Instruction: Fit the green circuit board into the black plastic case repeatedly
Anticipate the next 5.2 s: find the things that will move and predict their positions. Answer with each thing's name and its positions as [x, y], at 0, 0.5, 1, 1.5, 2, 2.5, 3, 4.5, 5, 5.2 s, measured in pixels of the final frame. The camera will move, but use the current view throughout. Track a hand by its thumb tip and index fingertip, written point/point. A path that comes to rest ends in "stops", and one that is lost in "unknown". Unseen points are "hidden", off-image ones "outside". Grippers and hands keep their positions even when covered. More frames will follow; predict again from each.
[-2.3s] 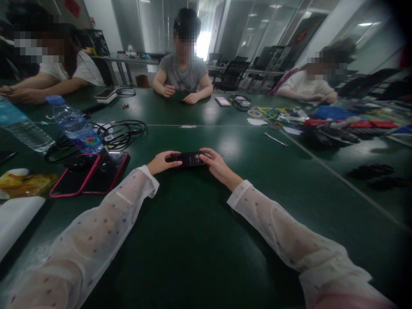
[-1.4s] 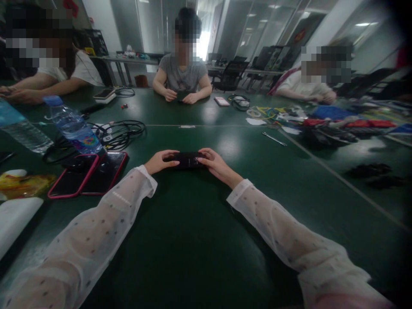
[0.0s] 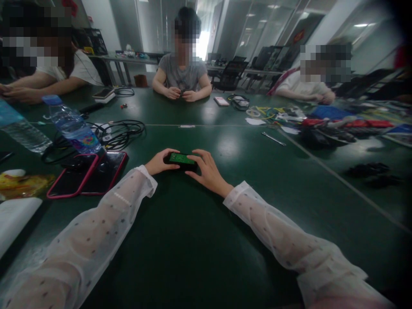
black plastic case: [181, 164] [181, 163] [184, 162] [185, 159] [184, 157] [186, 158] [185, 156] [217, 147] stops
left hand: [178, 168]/[179, 153] [178, 168]/[179, 153] [178, 167]/[179, 152] [178, 162]/[177, 148] [177, 164]/[176, 150] [173, 160]/[173, 153] stops
right hand: [188, 173]/[187, 157] [188, 171]/[184, 160] [191, 167]/[192, 156] [192, 167]/[193, 153] [186, 174]/[185, 158] [188, 171]/[185, 153] [190, 170]/[187, 151] [214, 154]/[218, 143] [210, 154]/[214, 140] [201, 159]/[200, 146]

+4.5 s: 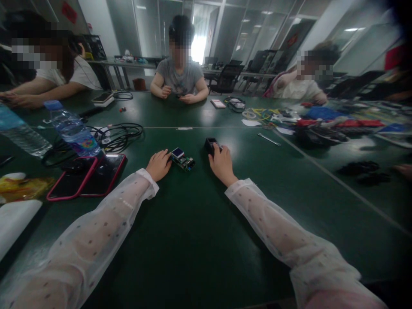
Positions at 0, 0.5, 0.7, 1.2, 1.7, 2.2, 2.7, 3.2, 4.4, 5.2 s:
black plastic case: [214, 148] [212, 148] [213, 147] [213, 147] [212, 148] [180, 160] [189, 153] [185, 158] stops
left hand: [171, 162]/[173, 155] [171, 161]/[172, 155] [171, 161]/[172, 155] [171, 161]/[172, 155] [171, 161]/[171, 155] [171, 162]/[173, 154] [171, 161]/[172, 154] [171, 161]/[172, 154] [168, 161]/[174, 146] [166, 161]/[171, 155]
right hand: [211, 154]/[215, 144] [207, 154]/[210, 141] [198, 160]/[197, 148] [191, 169]/[189, 157] [212, 154]/[216, 143] [188, 170]/[182, 156] [194, 161]/[195, 148] [188, 168]/[187, 156] stops

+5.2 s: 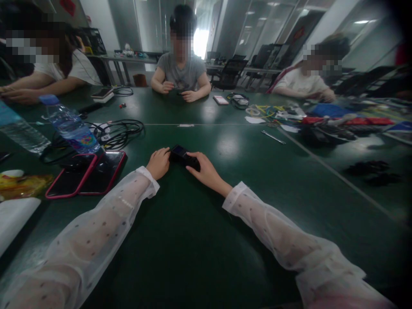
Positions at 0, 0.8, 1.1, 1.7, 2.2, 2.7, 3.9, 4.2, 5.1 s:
black plastic case: [184, 158] [185, 157] [191, 147] [218, 145] [219, 144] [219, 144] [213, 143] [198, 144] [184, 157]
right hand: [189, 168]/[187, 155] [191, 166]/[188, 152] [198, 159]/[199, 144] [216, 150]/[222, 142] [199, 162]/[196, 147] [194, 167]/[190, 158] [217, 149]/[218, 139] [205, 156]/[204, 142] [192, 165]/[186, 154]

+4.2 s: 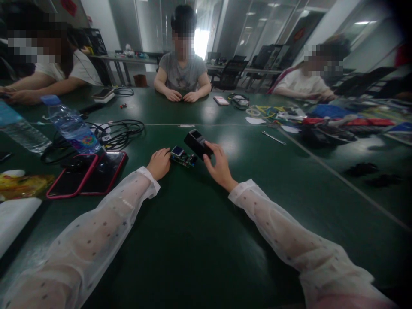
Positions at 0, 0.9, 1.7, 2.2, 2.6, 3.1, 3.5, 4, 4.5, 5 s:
black plastic case: [199, 145] [184, 157] [184, 157] [184, 158] [184, 157] [184, 157] [191, 146] [225, 143] stops
right hand: [205, 157]/[205, 142] [192, 166]/[187, 155] [191, 169]/[187, 153] [191, 168]/[187, 153] [190, 168]/[187, 156] [191, 169]/[188, 155] [198, 161]/[199, 145] [224, 149]/[231, 141] [222, 151]/[227, 144] [222, 152]/[227, 144]

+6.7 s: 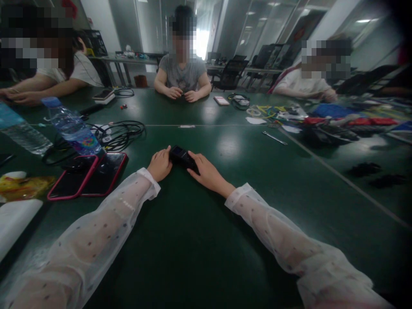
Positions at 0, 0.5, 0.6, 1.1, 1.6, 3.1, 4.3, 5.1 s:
black plastic case: [183, 158] [184, 157] [184, 157] [187, 158] [186, 158] [188, 158] [221, 145] [217, 140]
left hand: [170, 161]/[171, 147] [170, 160]/[172, 147] [169, 160]/[172, 147] [170, 160]/[173, 147] [170, 160]/[173, 148] [170, 160]/[171, 146] [174, 161]/[175, 154] [174, 161]/[175, 155]
right hand: [190, 170]/[188, 151] [189, 167]/[192, 149] [189, 167]/[190, 152] [191, 167]/[193, 155] [191, 168]/[193, 155] [194, 166]/[191, 152] [223, 149]/[227, 142] [220, 149]/[223, 137]

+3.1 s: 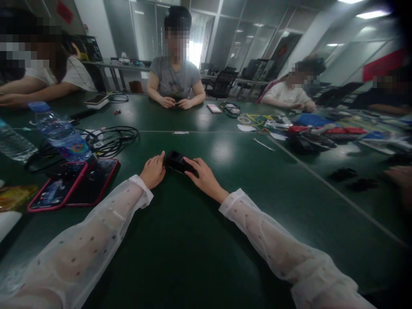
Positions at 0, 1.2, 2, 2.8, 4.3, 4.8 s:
black plastic case: [182, 164] [214, 151] [210, 147] [181, 165] [182, 163] [215, 143]
left hand: [164, 166]/[165, 152] [167, 167]/[169, 160] [168, 167]/[169, 161] [168, 168]/[167, 150] [170, 168]/[169, 154] [171, 168]/[170, 156]
right hand: [188, 173]/[185, 158] [216, 156]/[219, 148] [213, 155]/[215, 144] [188, 174]/[183, 160] [188, 174]/[186, 158] [216, 154]/[221, 142]

